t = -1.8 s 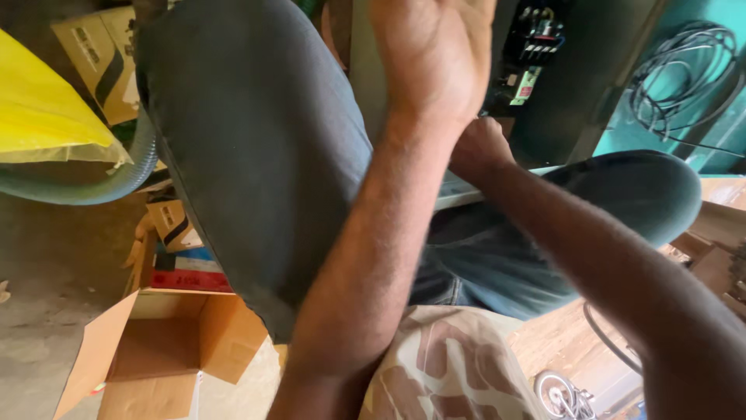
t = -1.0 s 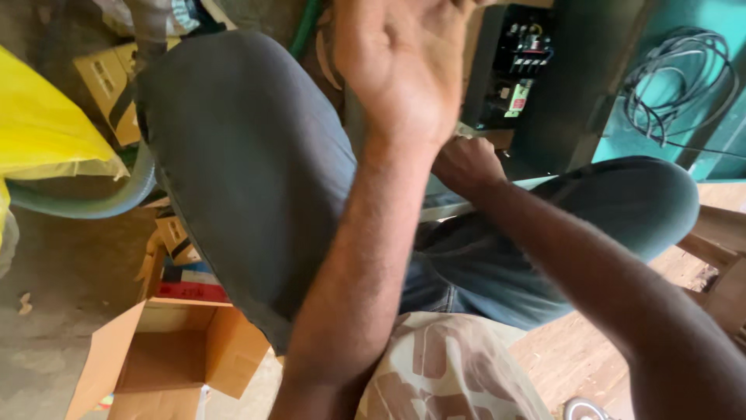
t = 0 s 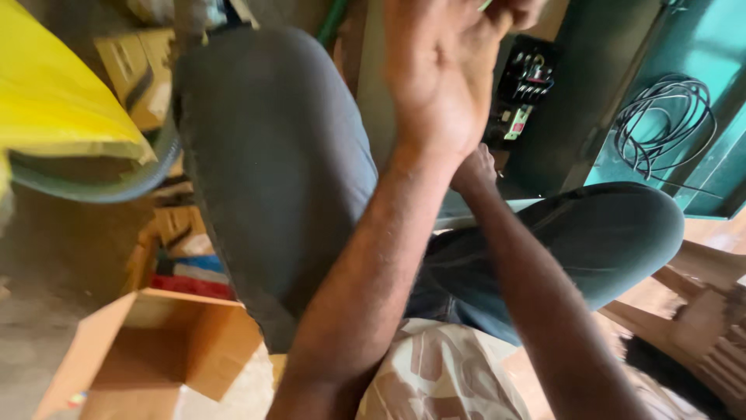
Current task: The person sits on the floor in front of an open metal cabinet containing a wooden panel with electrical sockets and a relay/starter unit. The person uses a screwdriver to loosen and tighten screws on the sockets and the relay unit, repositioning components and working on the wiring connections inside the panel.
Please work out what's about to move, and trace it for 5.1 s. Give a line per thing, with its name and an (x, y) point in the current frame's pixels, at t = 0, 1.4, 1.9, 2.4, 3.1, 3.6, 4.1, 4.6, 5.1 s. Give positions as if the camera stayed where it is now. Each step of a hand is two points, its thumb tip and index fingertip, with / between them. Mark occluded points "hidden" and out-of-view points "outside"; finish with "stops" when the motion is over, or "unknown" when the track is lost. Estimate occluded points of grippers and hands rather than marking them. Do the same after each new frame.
screwdriver with green handle and orange shaft: hidden hidden hidden (426, 152) (429, 153) (430, 153) (442, 154) (447, 155) (433, 153)
left hand: outside/(486, 15) (477, 100)/(450, 90) (440, 141)/(424, 154) (459, 145)/(455, 157) (441, 135)/(450, 136) (454, 146)/(446, 166) (443, 135)/(435, 156) (441, 146)/(439, 153) (435, 156)/(430, 161)
right hand: (427, 152)/(450, 136) (418, 156)/(419, 146) (434, 163)/(439, 159) (435, 178)/(440, 168) (446, 165)/(452, 156) (443, 183)/(450, 172) (449, 180)/(454, 167) (459, 175)/(457, 163) (447, 171)/(443, 157)

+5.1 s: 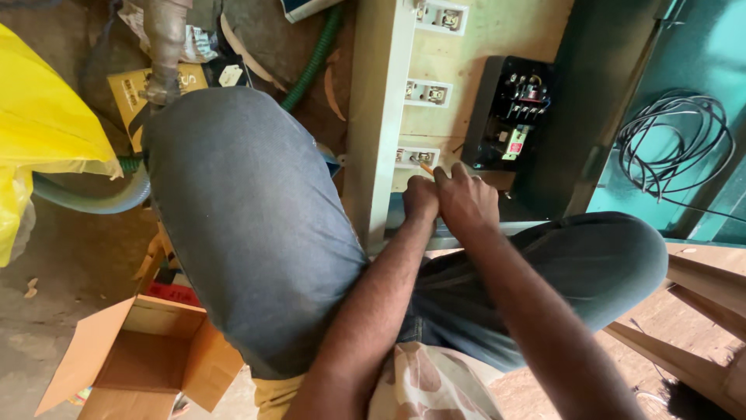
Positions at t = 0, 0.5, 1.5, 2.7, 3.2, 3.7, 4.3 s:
screwdriver with green handle and orange shaft: (432, 174) (433, 178) (434, 172) (435, 175) (454, 114) (451, 109) (444, 104)
left hand: (437, 176)/(434, 182) (432, 172)/(439, 178) (442, 169)/(447, 171) (429, 155)/(438, 173) (418, 138)/(437, 160) (423, 130)/(446, 149) (439, 83)/(477, 66)
right hand: (444, 192)/(440, 177) (438, 193)/(444, 187) (444, 184)/(450, 177) (441, 189)/(451, 186) (456, 129)/(470, 126) (450, 117)/(470, 119) (454, 117)/(469, 118)

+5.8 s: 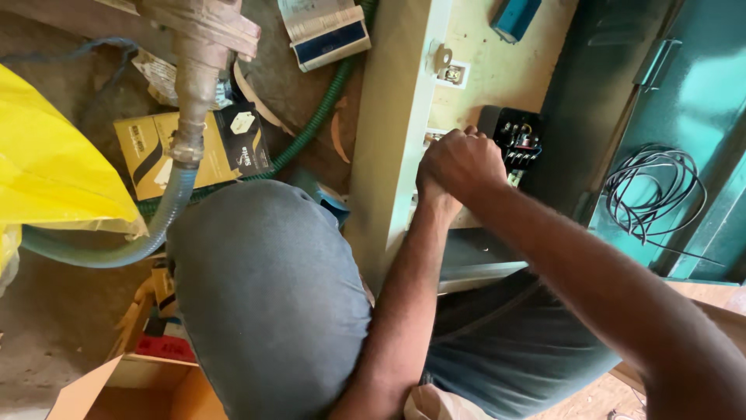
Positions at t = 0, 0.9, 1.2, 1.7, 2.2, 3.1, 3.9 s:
screwdriver with green handle and orange shaft: (439, 139) (438, 145) (443, 163) (451, 193) (435, 221) (432, 212) (432, 212)
left hand: (439, 122)/(467, 108) (440, 128)/(467, 128) (436, 126)/(459, 122) (458, 170)/(459, 182) (443, 210)/(435, 219) (427, 203)/(436, 212) (427, 198)/(442, 202)
right hand: (445, 157)/(454, 154) (448, 160)/(457, 166) (446, 155)/(452, 158) (469, 221)/(474, 211) (455, 246)/(457, 241) (443, 234)/(446, 225) (427, 209)/(442, 216)

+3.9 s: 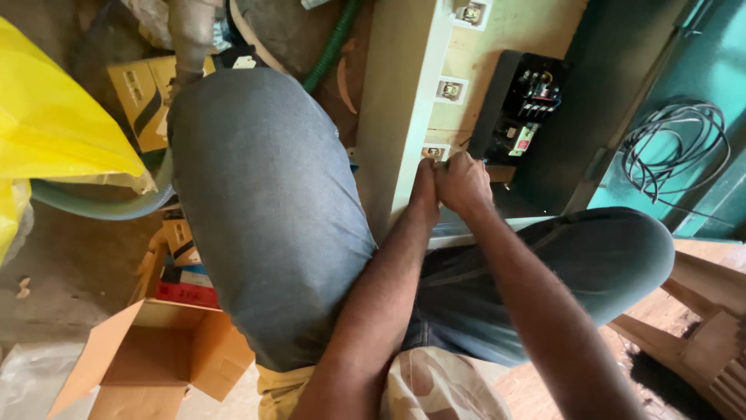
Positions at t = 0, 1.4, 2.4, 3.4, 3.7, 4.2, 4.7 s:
left hand: (435, 151)/(450, 154) (435, 157)/(435, 168) (440, 168)/(444, 178) (438, 158)/(449, 167) (433, 159)/(433, 165) (441, 149)/(461, 148) (438, 148)/(450, 155)
right hand: (434, 162)/(450, 169) (439, 185)/(445, 181) (455, 186)/(458, 177) (450, 195)/(453, 192) (437, 182)/(441, 181) (432, 178)/(432, 185) (437, 181)/(443, 178)

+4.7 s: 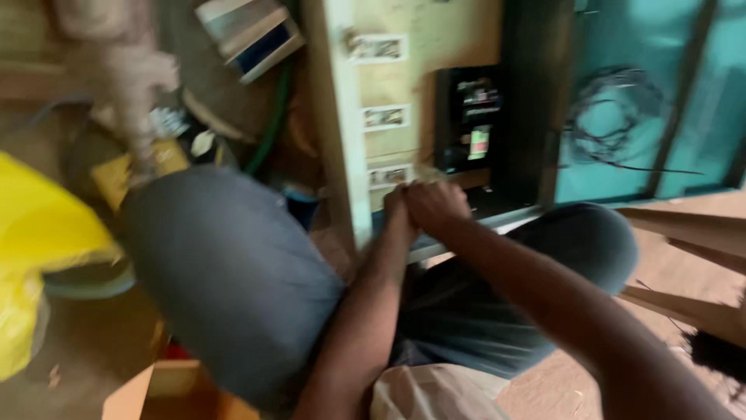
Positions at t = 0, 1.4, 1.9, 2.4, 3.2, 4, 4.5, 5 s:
screwdriver with green handle and orange shaft: hidden (408, 186) (406, 185) (401, 184) (407, 179) (447, 127) (498, 122) (506, 117)
left hand: (406, 170)/(419, 174) (406, 175)/(415, 180) (402, 177)/(413, 174) (396, 174)/(408, 174) (404, 160)/(412, 168) (373, 184)/(367, 160) (356, 186)/(359, 175) (373, 150)/(361, 131)
right hand: (413, 201)/(419, 197) (422, 202)/(427, 198) (417, 198)/(420, 192) (408, 198)/(417, 194) (413, 193)/(415, 190) (451, 145)/(471, 151) (499, 136)/(517, 148) (511, 132)/(526, 146)

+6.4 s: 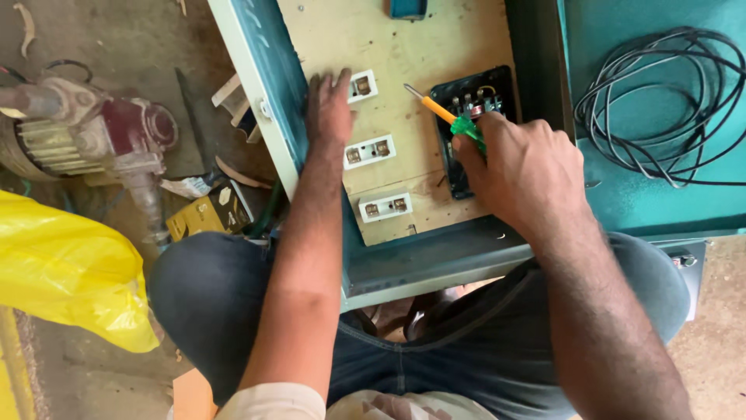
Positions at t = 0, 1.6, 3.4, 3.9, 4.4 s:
screwdriver with green handle and orange shaft: (456, 123) (392, 342) (566, 230) (585, 225) (600, 220)
small blue open-ended box: (284, 248) (284, 248) (284, 248) (283, 273) (280, 270)
left hand: (349, 102)/(344, 65) (335, 358)/(303, 322) (307, 258)/(255, 217) (320, 277)/(268, 251) (313, 273)/(265, 255)
right hand: (456, 141)/(483, 132) (425, 359)/(420, 339) (563, 263)/(558, 232) unknown

